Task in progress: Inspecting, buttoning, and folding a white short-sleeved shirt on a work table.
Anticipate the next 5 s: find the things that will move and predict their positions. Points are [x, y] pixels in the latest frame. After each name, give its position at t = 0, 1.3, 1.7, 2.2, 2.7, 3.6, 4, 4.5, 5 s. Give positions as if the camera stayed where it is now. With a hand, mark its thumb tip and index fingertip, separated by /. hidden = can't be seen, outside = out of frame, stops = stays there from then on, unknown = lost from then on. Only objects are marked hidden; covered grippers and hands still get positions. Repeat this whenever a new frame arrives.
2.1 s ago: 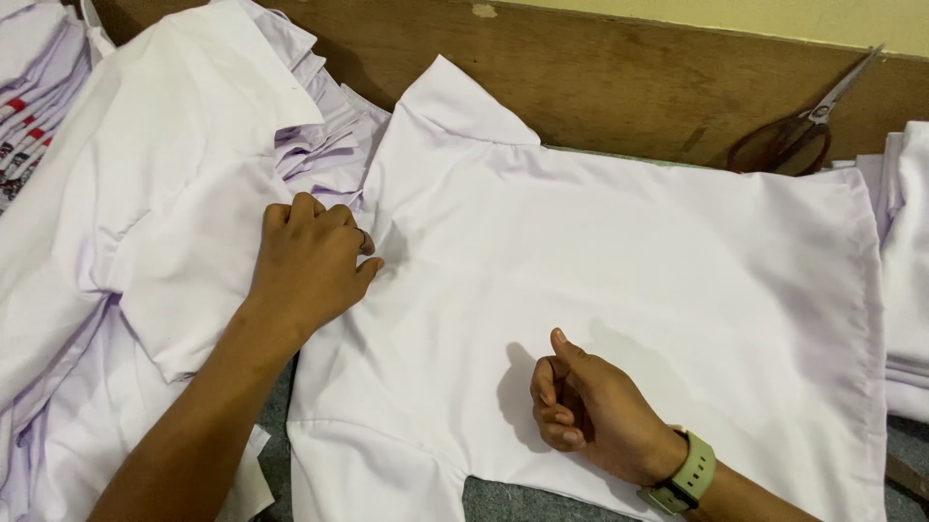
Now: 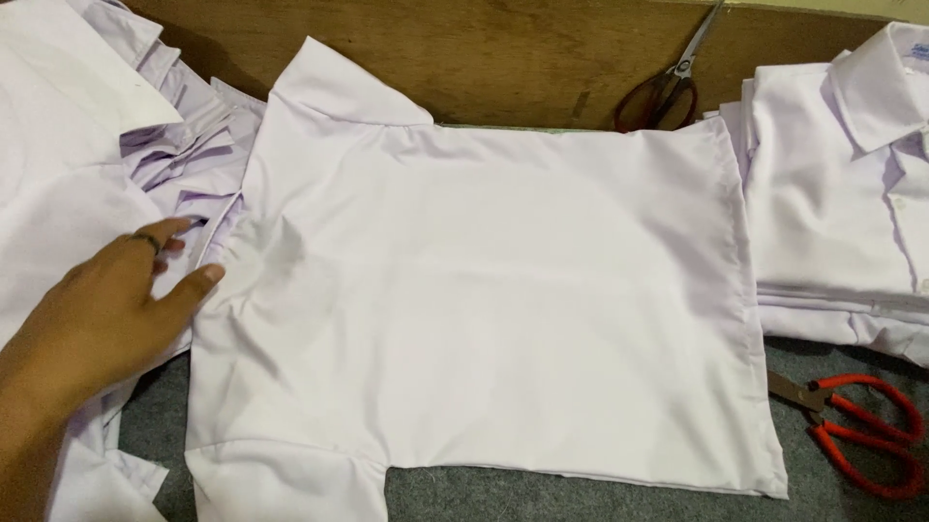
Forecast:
white short-sleeved shirt: [472, 297] [473, 309] [494, 291] [479, 305] [470, 304] [447, 302] stops
left hand: [212, 266]/[180, 221] [224, 303]/[191, 335] [195, 302]/[189, 335] [176, 311]/[163, 363] [195, 433]/[174, 447] [168, 393]/[127, 335] [377, 367]/[357, 295] [453, 206]/[432, 162] [374, 146]/[336, 113]
right hand: [837, 345]/[843, 331] [420, 143]/[403, 132] [243, 171]/[235, 165] [215, 127]/[265, 144] [202, 129]/[220, 127] [588, 260]/[611, 211] [544, 396]/[554, 318] [493, 208]/[519, 164] [554, 164]/[576, 142]

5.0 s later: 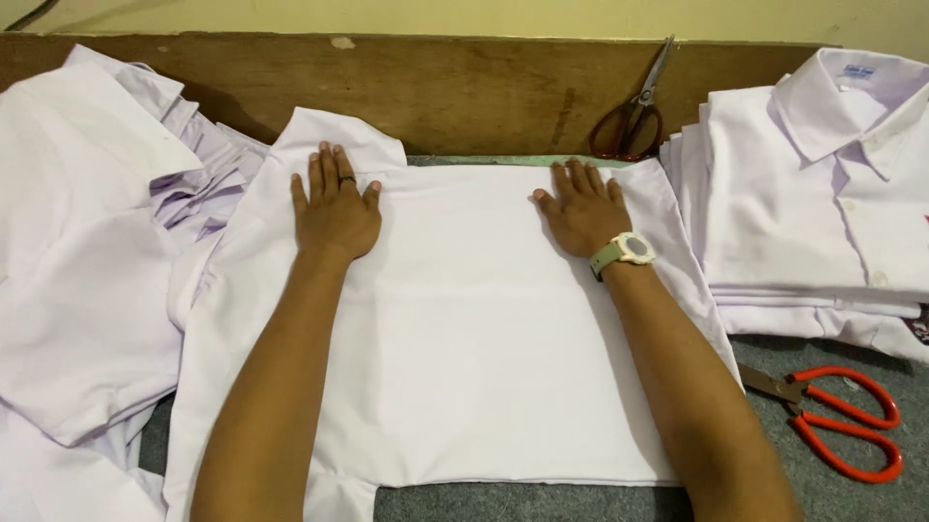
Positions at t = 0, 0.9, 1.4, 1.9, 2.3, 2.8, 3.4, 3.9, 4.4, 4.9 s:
left hand: [371, 179]/[336, 152] [443, 166]/[414, 125] [376, 163]/[372, 143] [277, 156]/[290, 148] [298, 160]/[310, 155] [299, 158]/[310, 152] [371, 192]/[351, 166] [431, 213]/[419, 184] [381, 197]/[360, 171] [458, 221]/[446, 188]
right hand: [535, 187]/[555, 166] [541, 171]/[569, 138] [499, 188]/[524, 171] [592, 180]/[609, 164] [592, 188]/[609, 168] [591, 191]/[611, 167] [587, 187]/[611, 164] [550, 202]/[566, 178] [583, 192]/[608, 173] [522, 212]/[537, 186]

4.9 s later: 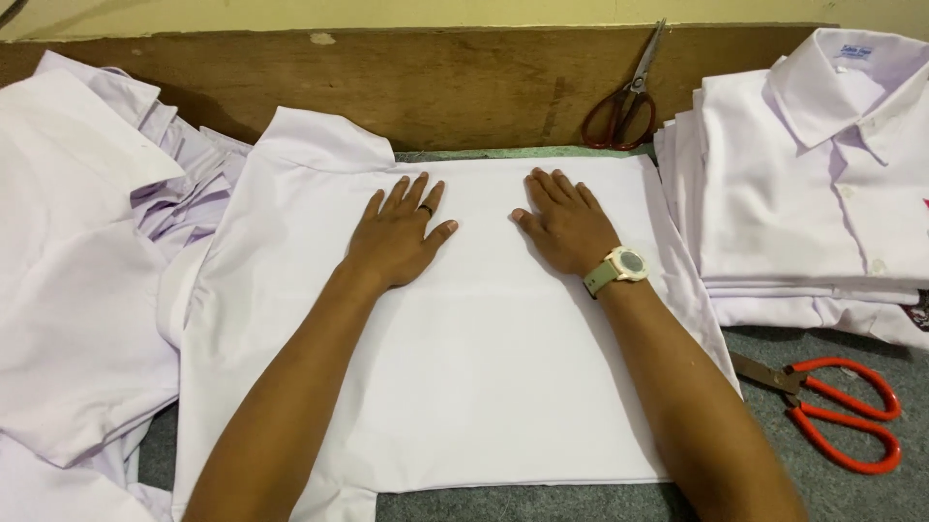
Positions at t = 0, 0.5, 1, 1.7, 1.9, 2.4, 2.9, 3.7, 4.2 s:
left hand: [449, 222]/[437, 188] [463, 224]/[461, 183] [392, 209]/[378, 181] [466, 242]/[464, 208] [333, 188]/[338, 175] [267, 165]/[275, 154] [472, 242]/[470, 208] [426, 199]/[421, 173] [405, 172]/[406, 159]
right hand: [514, 210]/[529, 182] [505, 238]/[508, 182] [577, 201]/[581, 176] [510, 231]/[511, 197] [542, 209]/[546, 184] [585, 194]/[594, 175] [492, 241]/[487, 203] [550, 182]/[555, 160] [577, 158]/[582, 139]

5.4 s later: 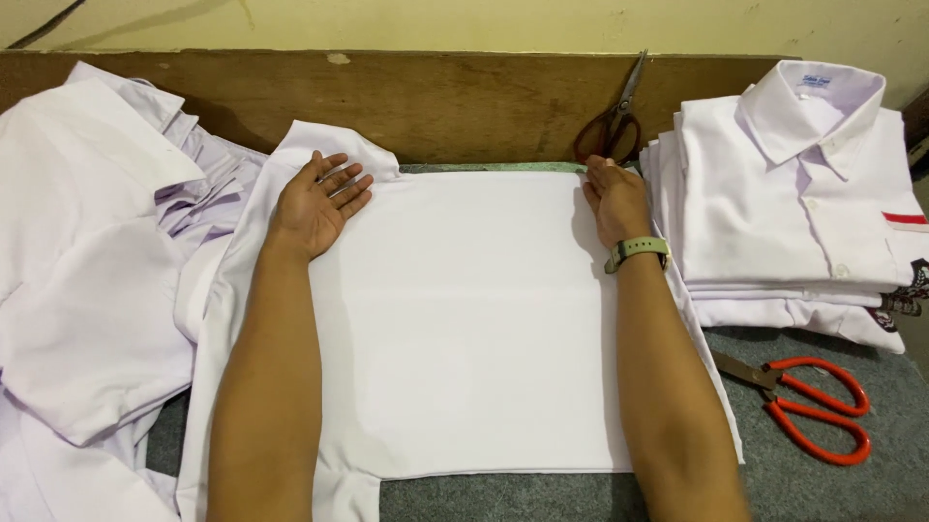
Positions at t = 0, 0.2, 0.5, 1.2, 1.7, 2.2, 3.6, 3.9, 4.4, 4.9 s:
left hand: [317, 150]/[343, 157] [326, 153]/[349, 159] [345, 165]/[358, 168] [368, 188]/[365, 183] [358, 188]/[342, 165] [348, 183]/[332, 160] [475, 233]/[470, 166] [492, 498]/[515, 422] [464, 512]/[498, 447] [307, 505]/[321, 416]
right hand: [605, 161]/[592, 154] [607, 162]/[596, 157] [617, 164]/[607, 160] [581, 193]/[597, 174] [580, 191]/[601, 171] [580, 191]/[600, 172] [564, 218]/[564, 169] [549, 469]/[528, 382] [661, 475]/[659, 394] [703, 486]/[689, 438]

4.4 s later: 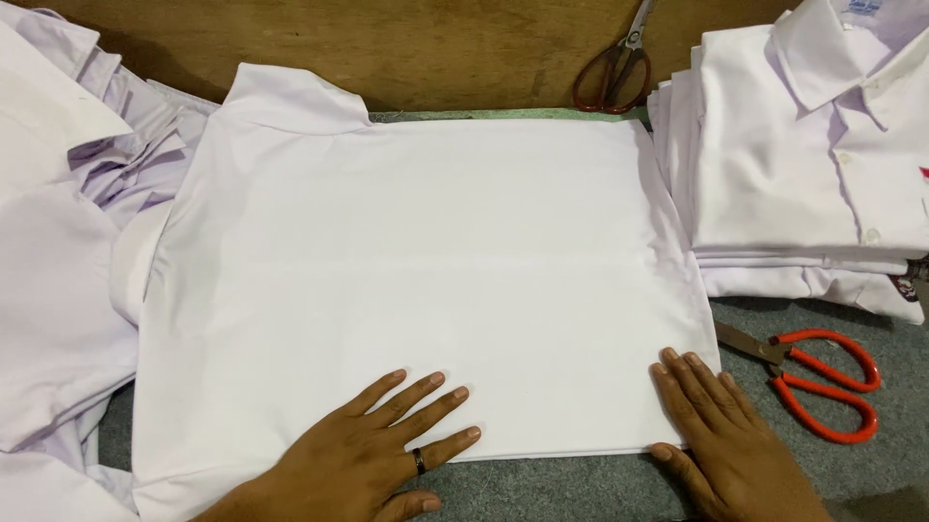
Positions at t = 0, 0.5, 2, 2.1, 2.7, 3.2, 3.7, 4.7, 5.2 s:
white short-sleeved shirt: [414, 287] [414, 287] [426, 287] [409, 285] [414, 259] [417, 256] [412, 253] [411, 255] [415, 262]
left hand: [442, 506]/[480, 434] [284, 485]/[294, 393] unknown
right hand: [653, 451]/[655, 369] [696, 458]/[685, 412] [759, 425]/[731, 398] [753, 411]/[729, 384] [724, 341]/[701, 300] [714, 332]/[699, 296] [673, 341]/[664, 313] [618, 330]/[615, 318] [588, 328]/[581, 325]

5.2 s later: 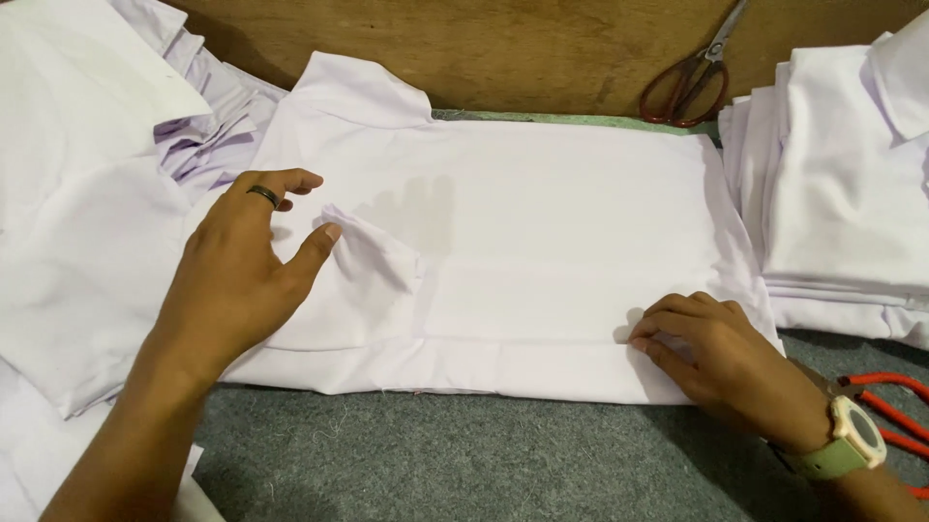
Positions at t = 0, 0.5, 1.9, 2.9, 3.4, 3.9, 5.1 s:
left hand: [330, 233]/[314, 186] [368, 265]/[356, 253] [352, 272]/[363, 259] [334, 202]/[328, 201] [349, 211]/[354, 179] [385, 307]/[393, 289] [392, 301]/[388, 290]

